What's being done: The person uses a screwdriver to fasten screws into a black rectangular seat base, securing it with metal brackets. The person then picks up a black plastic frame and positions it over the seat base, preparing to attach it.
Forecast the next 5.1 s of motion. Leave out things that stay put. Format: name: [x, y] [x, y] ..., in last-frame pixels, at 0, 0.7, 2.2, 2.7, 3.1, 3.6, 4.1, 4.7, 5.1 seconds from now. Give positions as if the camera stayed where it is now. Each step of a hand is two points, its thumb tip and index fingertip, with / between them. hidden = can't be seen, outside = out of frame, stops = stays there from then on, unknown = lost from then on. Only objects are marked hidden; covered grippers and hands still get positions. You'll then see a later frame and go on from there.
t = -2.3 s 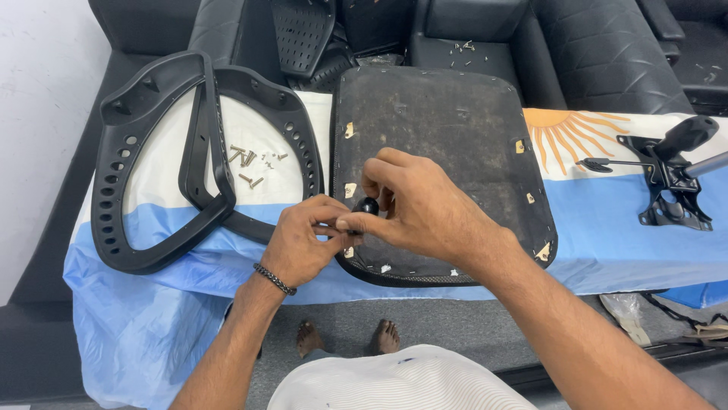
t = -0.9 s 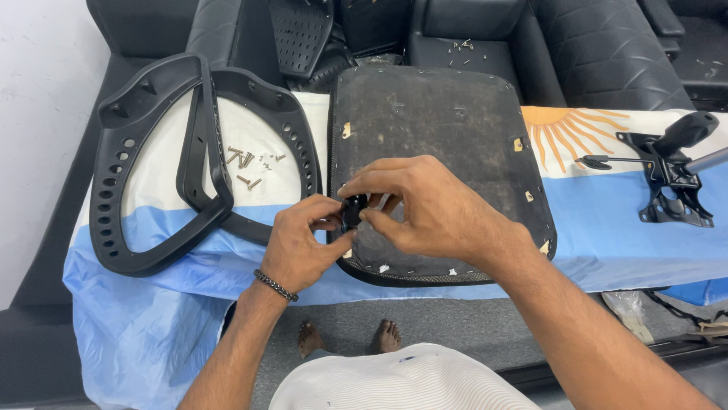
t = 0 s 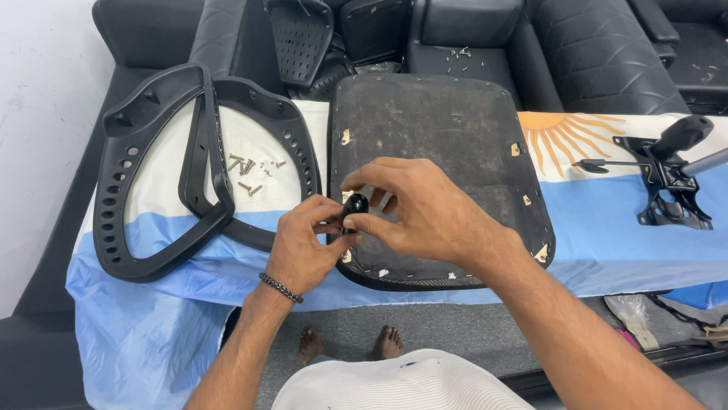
black-handled screwdriver: [355, 208] [348, 213] stops
right hand: [355, 222]/[355, 194] [361, 219]/[353, 196] [347, 227]/[339, 203] [354, 222]/[344, 201] [354, 230]/[340, 196] stops

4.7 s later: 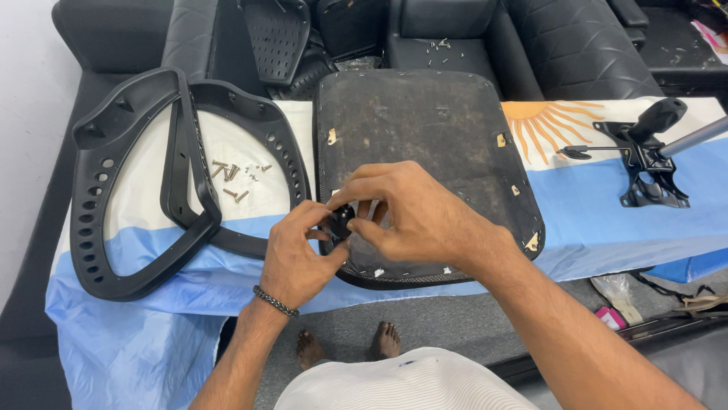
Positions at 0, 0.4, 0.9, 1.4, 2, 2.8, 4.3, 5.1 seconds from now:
left hand: [350, 243]/[344, 213] [353, 244]/[343, 218] [355, 245]/[349, 219] [356, 245]/[352, 225] [352, 242]/[349, 215] [357, 241]/[347, 209] [354, 251]/[341, 214] [347, 245]/[333, 202]
right hand: [351, 231]/[335, 205] [350, 234]/[336, 202] [350, 233]/[342, 201] [350, 236]/[345, 205] [355, 227]/[341, 203] [341, 226]/[356, 204] [338, 235]/[349, 212] [343, 235]/[340, 211]

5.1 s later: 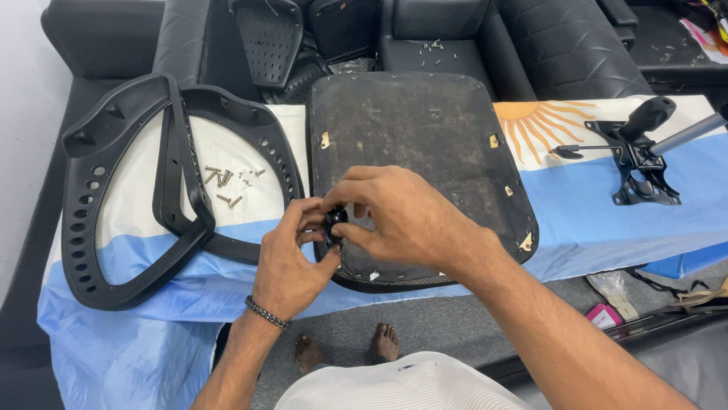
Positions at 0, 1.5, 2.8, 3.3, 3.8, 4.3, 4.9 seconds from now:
left hand: [342, 247]/[328, 204] [348, 248]/[336, 212] [347, 245]/[333, 213] [348, 236]/[329, 201] [349, 239]/[342, 204] stops
right hand: [338, 238]/[334, 214] [340, 238]/[332, 214] [341, 239]/[335, 214] [349, 229]/[339, 201] [349, 227]/[337, 203] [340, 231]/[342, 203] [348, 225]/[345, 200]

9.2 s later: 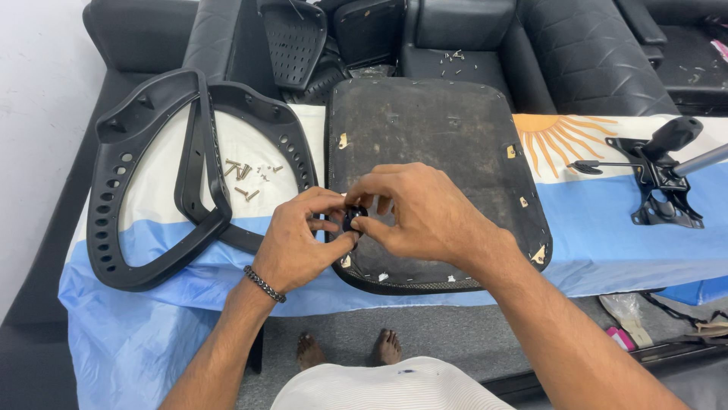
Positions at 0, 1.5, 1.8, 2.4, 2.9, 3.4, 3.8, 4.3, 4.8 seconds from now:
right hand: [355, 224]/[356, 203] [357, 228]/[358, 202] [350, 232]/[369, 210] [355, 226]/[358, 201] [353, 229]/[356, 199] [353, 226]/[359, 204] [356, 228]/[376, 214] stops

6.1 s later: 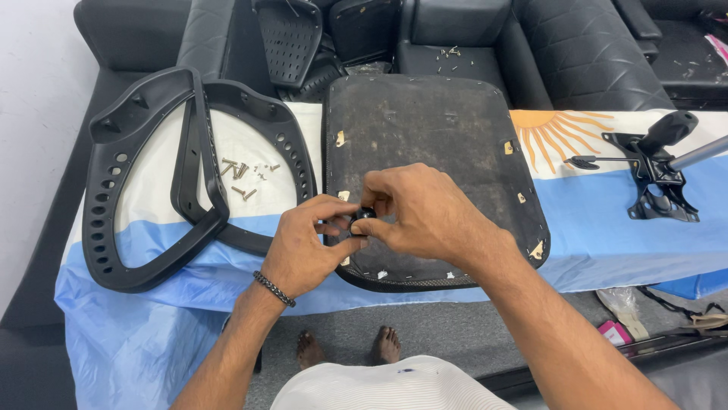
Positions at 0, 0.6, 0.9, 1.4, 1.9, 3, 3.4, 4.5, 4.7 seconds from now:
black-handled screwdriver: [363, 216] [356, 234] [360, 235] [360, 243] [356, 240] [353, 242] [352, 243] hidden hidden
left hand: [363, 243]/[362, 213] [337, 254]/[341, 261] [344, 256]/[337, 253] [350, 258]/[336, 247] [356, 259]/[337, 248] [360, 263]/[351, 255] [359, 262]/[345, 255] [359, 266]/[351, 260] [362, 264]/[350, 260]
right hand: [360, 230]/[375, 212] [366, 245]/[374, 222] [362, 243]/[380, 230] [374, 244]/[388, 241] [380, 241]/[389, 242] [381, 248]/[380, 252] [368, 247]/[382, 246] [364, 252]/[369, 257] [363, 254]/[362, 257]

